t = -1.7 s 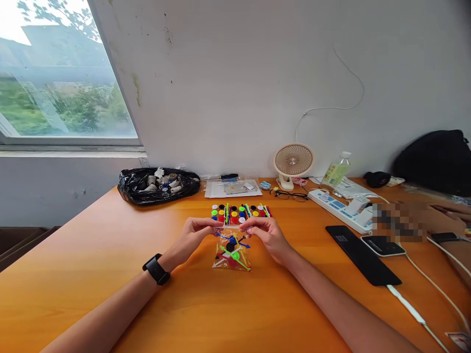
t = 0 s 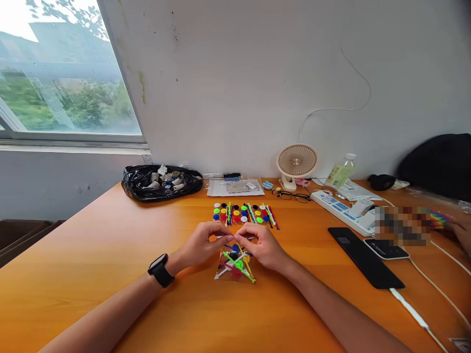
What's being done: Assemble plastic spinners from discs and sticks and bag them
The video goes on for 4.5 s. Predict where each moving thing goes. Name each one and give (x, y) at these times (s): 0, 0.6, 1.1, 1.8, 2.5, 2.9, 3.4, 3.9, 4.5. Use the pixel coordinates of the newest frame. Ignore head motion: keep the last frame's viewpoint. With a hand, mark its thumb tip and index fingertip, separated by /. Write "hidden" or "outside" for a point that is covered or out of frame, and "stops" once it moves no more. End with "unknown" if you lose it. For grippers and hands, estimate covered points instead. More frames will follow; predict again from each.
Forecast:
clear zip bag of colorful spinners: (235, 262) (231, 264) (220, 264) (154, 228) (145, 219) stops
red plastic disc: (223, 218) (223, 218) (223, 218) (223, 218) (223, 218) (223, 218) (219, 225) (214, 234) hidden
left hand: (234, 238)/(234, 241) (230, 237)/(223, 245) (230, 240)/(226, 245) (167, 213)/(163, 217) (179, 223)/(174, 226) (219, 227)/(224, 210) (220, 232)/(229, 225) (226, 237)/(231, 229) (227, 242)/(234, 223)
right hand: (234, 236)/(235, 242) (238, 239)/(245, 245) (234, 240)/(245, 247) (232, 247)/(230, 244) (228, 252)/(226, 242) (225, 248)/(224, 234) (228, 245)/(226, 229) (228, 245)/(226, 231) (229, 249)/(231, 248)

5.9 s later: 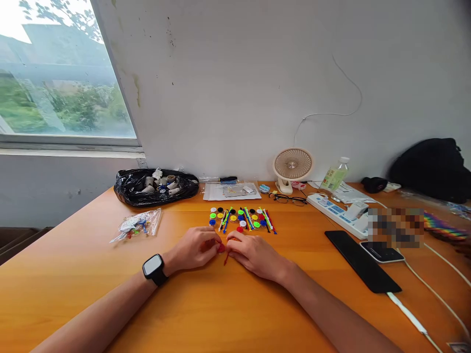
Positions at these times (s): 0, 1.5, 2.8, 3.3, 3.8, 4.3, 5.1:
red plastic disc: (221, 248) (227, 252) (236, 251) stops
red plastic arrow stick: (227, 256) (241, 245) (236, 247) stops
left hand: (218, 246)/(222, 249) (224, 247)/(227, 252) (227, 249)/(230, 249) (229, 257)/(241, 253) (234, 266)/(241, 253) (215, 228)/(221, 217) (216, 232)/(224, 221)
right hand: (231, 251)/(228, 254) (246, 249)/(241, 247) (243, 249)/(241, 254) (245, 251)/(243, 258) (245, 245)/(244, 246) (251, 231)/(248, 242) (249, 235)/(258, 250)

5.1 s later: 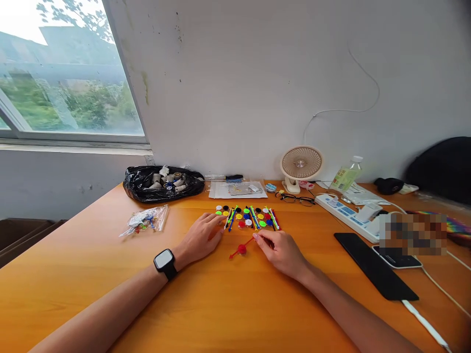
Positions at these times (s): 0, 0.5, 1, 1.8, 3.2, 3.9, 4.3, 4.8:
red plastic disc: (242, 249) (242, 249) (255, 254) hidden hidden hidden hidden hidden
red plastic arrow stick: (241, 249) (241, 249) (252, 248) hidden (285, 248) stops
blue plastic disc: hidden hidden (218, 244) (230, 253) (242, 256) stops
blue plastic arrow stick: (231, 221) (231, 221) (228, 234) (240, 268) (238, 239) (244, 247) (243, 255) (241, 255)
left hand: (222, 230)/(230, 220) (226, 236)/(234, 233) (230, 246)/(226, 250) (225, 260)/(244, 252) (232, 247)/(241, 245) (239, 252)/(247, 252) (243, 264)/(247, 259) (242, 266)/(244, 259)
right hand: (255, 234)/(263, 250) (249, 250)/(240, 240) (258, 250)/(260, 250) (254, 257)/(251, 256) (247, 251)/(241, 239) (248, 247)/(247, 249) (250, 257)/(250, 256) (248, 250)/(247, 249)

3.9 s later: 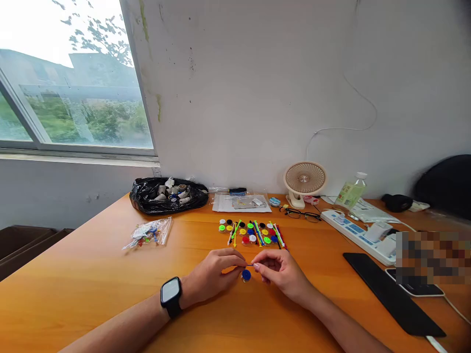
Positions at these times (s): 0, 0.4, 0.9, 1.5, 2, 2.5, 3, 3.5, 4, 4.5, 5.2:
blue plastic disc: (246, 276) (245, 277) (243, 277) (243, 275) (243, 275) (243, 275) (243, 275) (243, 275) (243, 275) (243, 275) (273, 271)
blue plastic arrow stick: (248, 265) (247, 274) (245, 274) (243, 274) (243, 274) (243, 274) (243, 274) (243, 274) (243, 274) (243, 274) (273, 278)
green plastic disc: (222, 227) (222, 227) (222, 227) (222, 227) (222, 227) (222, 227) (220, 242) (212, 247) hidden hidden (213, 246)
left hand: (243, 270)/(251, 271) (247, 284)/(251, 278) (246, 287)/(248, 279) (221, 236)/(223, 234) (218, 242)/(216, 244) (218, 241)/(222, 235) (224, 248)/(232, 238) (223, 246)/(223, 248) (228, 255)/(239, 237) (227, 252)/(238, 240) (224, 243)/(229, 238)
right hand: (252, 265)/(252, 268) (255, 276)/(255, 275) (252, 269)/(251, 267) (274, 235)/(275, 252) (271, 240)/(272, 247) (257, 258)/(253, 251) (258, 259)/(252, 256) (256, 263)/(251, 263) (254, 266)/(250, 266) (252, 267)/(249, 267) (273, 271)/(272, 276)

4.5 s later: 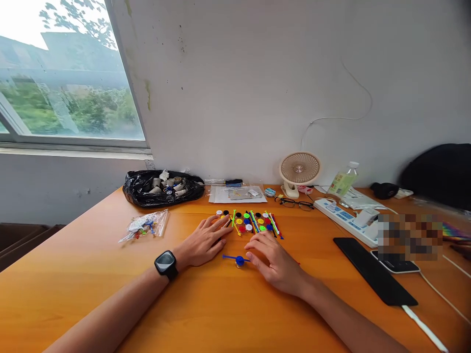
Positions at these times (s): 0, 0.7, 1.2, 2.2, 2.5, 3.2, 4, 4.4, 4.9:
blue plastic disc: (240, 261) (268, 257) (279, 255) (302, 250) stops
blue plastic arrow stick: (238, 259) (269, 263) (280, 259) (304, 251) stops
green plastic disc: hidden (210, 236) (210, 236) (210, 236) (216, 242) (233, 258) (237, 252) (241, 260) (241, 259)
green plastic arrow stick: hidden (227, 227) (225, 227) (224, 226) (222, 227) (242, 265) (233, 279) (241, 261) (242, 272)
left hand: (224, 241)/(235, 229) (221, 233)/(226, 228) (224, 239)/(231, 232) (223, 233)/(221, 237) (222, 230)/(222, 233) (236, 262)/(246, 252) (237, 250)/(242, 251) (239, 255)/(241, 253) (241, 267)/(243, 261)
right hand: (249, 254)/(245, 254) (268, 257)/(267, 262) (286, 244)/(279, 245) (259, 255)/(261, 260) (259, 254)/(261, 258) (253, 260)/(252, 265) (241, 275)/(242, 277) (250, 258)/(249, 262) (251, 264)/(250, 266)

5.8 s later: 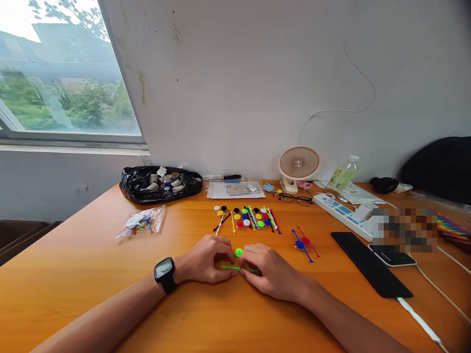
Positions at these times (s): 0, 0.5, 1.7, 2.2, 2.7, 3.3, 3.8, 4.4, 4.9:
green plastic arrow stick: (235, 268) (235, 264) (237, 250) stops
white plastic arrow stick: (220, 224) (220, 224) (220, 224) (220, 224) (220, 224) (220, 224) (220, 224) (220, 223) (218, 212)
left hand: (236, 273)/(236, 267) (232, 266)/(237, 267) (232, 252)/(237, 252) (231, 252)/(238, 254) (233, 252)/(238, 255) (239, 266)/(243, 259) (232, 249)/(239, 235) (219, 231)/(221, 224) (212, 220)/(216, 217)
right hand: (244, 270)/(245, 272) (243, 270)/(243, 272) (247, 253)/(245, 257) (251, 252)/(246, 256) (248, 253)/(242, 254) (250, 253)/(245, 261) (257, 232)/(245, 235) (254, 231)/(250, 242) (254, 230)/(250, 243)

